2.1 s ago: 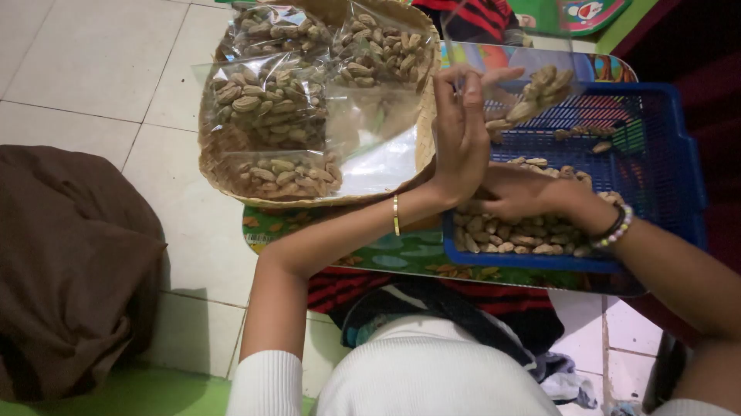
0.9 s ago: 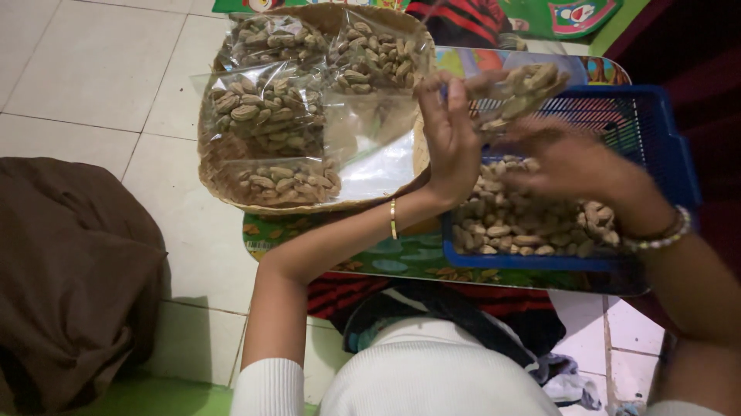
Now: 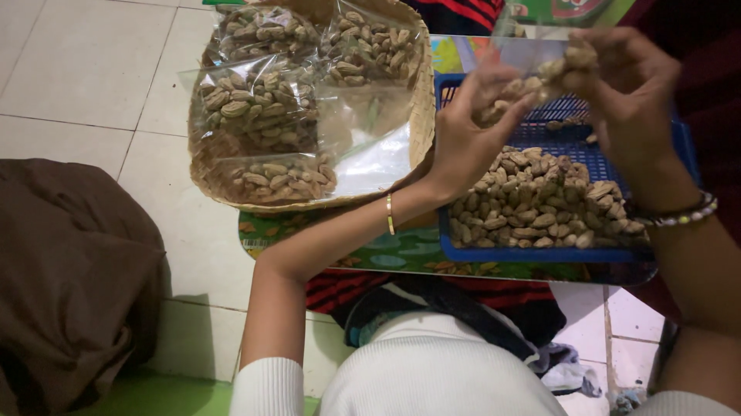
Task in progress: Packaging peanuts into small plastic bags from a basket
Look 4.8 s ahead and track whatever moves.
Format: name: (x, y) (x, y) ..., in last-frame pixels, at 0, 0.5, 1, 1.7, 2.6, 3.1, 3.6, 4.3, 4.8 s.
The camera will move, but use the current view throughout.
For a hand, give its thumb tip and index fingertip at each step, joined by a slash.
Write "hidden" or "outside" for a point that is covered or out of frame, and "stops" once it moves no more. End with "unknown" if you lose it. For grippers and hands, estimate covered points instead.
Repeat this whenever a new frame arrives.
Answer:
clear plastic bag of peanuts: (536, 79) (537, 76) (535, 78) (534, 79) (536, 77) (536, 77) (521, 65) (519, 71) (537, 80)
left hand: (530, 107)/(518, 80) (522, 105)/(520, 76) (525, 108)/(519, 73) (528, 114)/(514, 71) (522, 108)/(516, 75) (514, 110)/(515, 74) (508, 92)/(503, 69) (510, 99)/(503, 72) (517, 111)/(521, 85)
right hand: (566, 73)/(577, 46) (580, 73)/(571, 47) (585, 64)/(572, 56) (553, 84)/(568, 65) (551, 85)/(567, 61) (557, 81)/(568, 60) (604, 47)/(553, 85) (523, 152)/(517, 153) (690, 31)/(691, 9)

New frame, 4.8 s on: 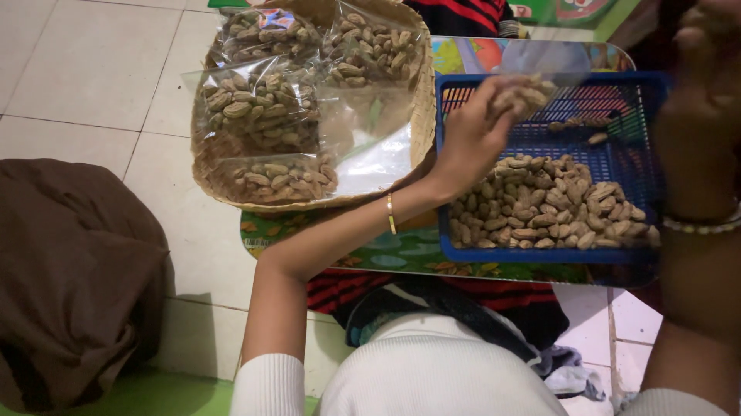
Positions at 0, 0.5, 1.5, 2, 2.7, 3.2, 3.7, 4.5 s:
clear plastic bag of peanuts: (541, 79) (546, 77) (526, 70) (542, 79) (529, 67) (527, 67) (526, 70) (555, 80)
left hand: (521, 110)/(525, 84) (519, 111)/(523, 87) (512, 98)/(511, 65) (516, 109)/(524, 79) (509, 97)/(508, 67) (510, 96)/(508, 65) (513, 96)/(519, 74) (522, 108)/(529, 80)
right hand: (697, 28)/(698, 7) (732, 24)/(685, 90) (526, 156)/(515, 145) (594, 58)/(609, 62) (577, 99)/(604, 130) (497, 190)/(491, 188) (546, 117)/(537, 111) (699, 33)/(722, 1)

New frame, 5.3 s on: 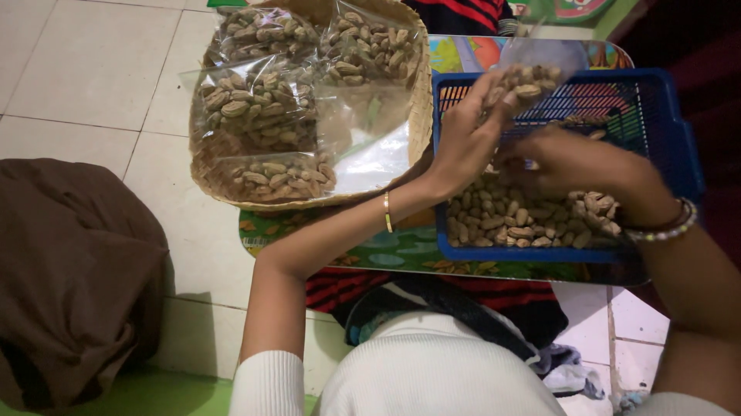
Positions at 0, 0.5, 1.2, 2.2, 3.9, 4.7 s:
clear plastic bag of peanuts: (535, 69) (541, 78) (545, 76) (521, 56) (527, 62) (513, 58)
left hand: (513, 97)/(517, 76) (516, 102)/(525, 79) (513, 98)/(525, 82) (496, 85)/(498, 51) (497, 87)/(507, 63) (516, 100)/(495, 60)
right hand: (510, 181)/(501, 181) (593, 57)/(625, 43) (703, 19)/(703, 0) (497, 194)/(477, 186) (593, 109)/(584, 106) (505, 182)/(487, 180)

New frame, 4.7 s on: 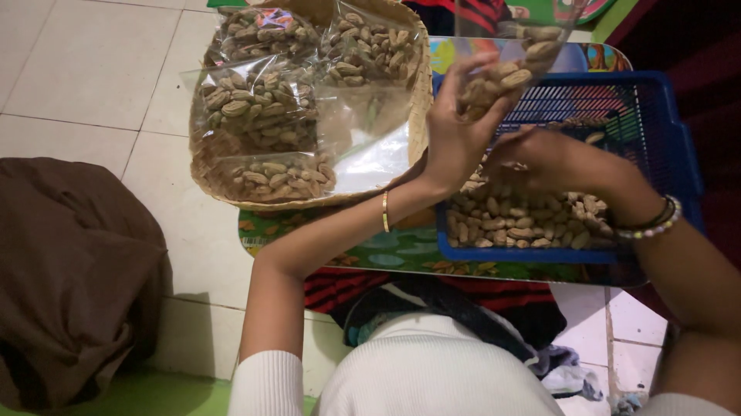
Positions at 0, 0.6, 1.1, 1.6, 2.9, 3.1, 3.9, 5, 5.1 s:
clear plastic bag of peanuts: (515, 60) (547, 89) (561, 102) (545, 83) (528, 73) (524, 71) (554, 98) (515, 81) (514, 81)
peanut in shell: hidden (702, 27) (659, 21) hidden hidden hidden hidden hidden hidden
left hand: (518, 102)/(498, 62) (526, 124)/(523, 86) (536, 137)/(536, 98) (530, 121)/(523, 82) (522, 104)/(508, 68) (520, 103)/(503, 66) (530, 128)/(527, 92) (517, 107)/(502, 72) (519, 108)/(502, 72)
right hand: (506, 184)/(487, 182) (698, 44)/(726, 54) (674, 33)/(688, 10) (724, 58)/(736, 26) (509, 173)/(495, 166) (530, 113)/(525, 101) (658, 53)/outside (537, 162)/(514, 157) (511, 186)/(487, 174)

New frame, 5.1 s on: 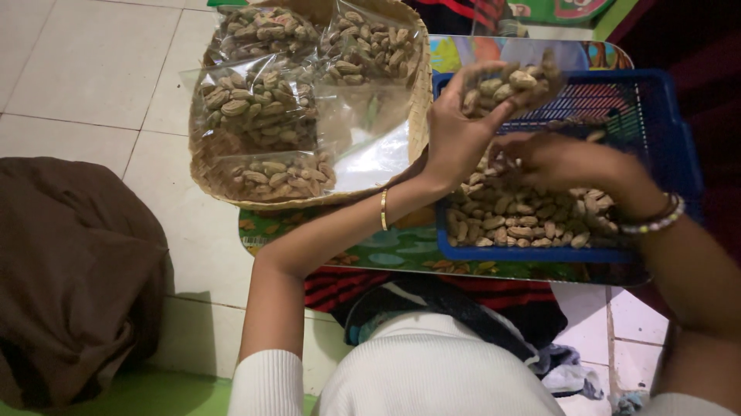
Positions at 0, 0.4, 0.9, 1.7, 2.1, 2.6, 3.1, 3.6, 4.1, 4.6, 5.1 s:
clear plastic bag of peanuts: (514, 79) (509, 79) (538, 100) (531, 83) (524, 80) (520, 80) (548, 101) (547, 101) (540, 96) (515, 77) (515, 75)
peanut in shell: hidden hidden hidden hidden hidden hidden (653, 26) (638, 23) hidden hidden hidden
left hand: (519, 105)/(502, 69) (517, 103)/(498, 69) (535, 129)/(525, 95) (530, 114)/(515, 79) (525, 108)/(509, 68) (525, 107)/(506, 68) (534, 131)/(527, 93) (534, 130)/(526, 93) (531, 127)/(522, 86) (521, 105)/(500, 65) (519, 99)/(502, 69)
right hand: (511, 184)/(487, 172) (517, 172)/(510, 170) (599, 58)/(644, 54) (608, 48)/(616, 51) (513, 189)/(480, 181) (523, 184)/(512, 174) (640, 35)/(661, 20) (638, 28)/(640, 17) (659, 29)/outside (483, 185)/(465, 169) (497, 186)/(487, 178)

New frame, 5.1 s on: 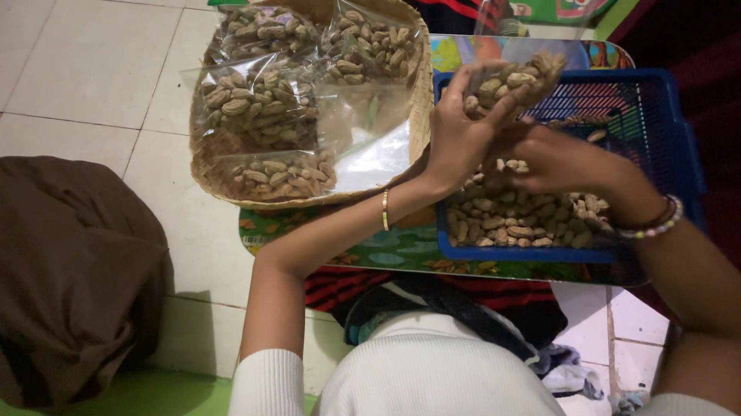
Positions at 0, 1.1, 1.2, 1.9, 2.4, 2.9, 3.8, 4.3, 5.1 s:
clear plastic bag of peanuts: (518, 76) (549, 95) (549, 95) (524, 81) (520, 79) (518, 78) (543, 91) (533, 88) (509, 62)
left hand: (521, 100)/(505, 70) (537, 119)/(526, 90) (536, 119)/(526, 89) (526, 106)/(514, 75) (523, 101)/(509, 73) (521, 97)/(506, 70) (537, 119)/(523, 89) (528, 110)/(521, 83) (512, 90)/(484, 50)
right hand: (498, 187)/(488, 179) (655, 28)/(667, 1) (654, 24)/(655, 1) (478, 197)/(474, 185) (505, 184)/(483, 180) (515, 176)/(511, 156) (662, 33)/(677, 18) (706, 50)/(722, 41) (498, 191)/(483, 193)

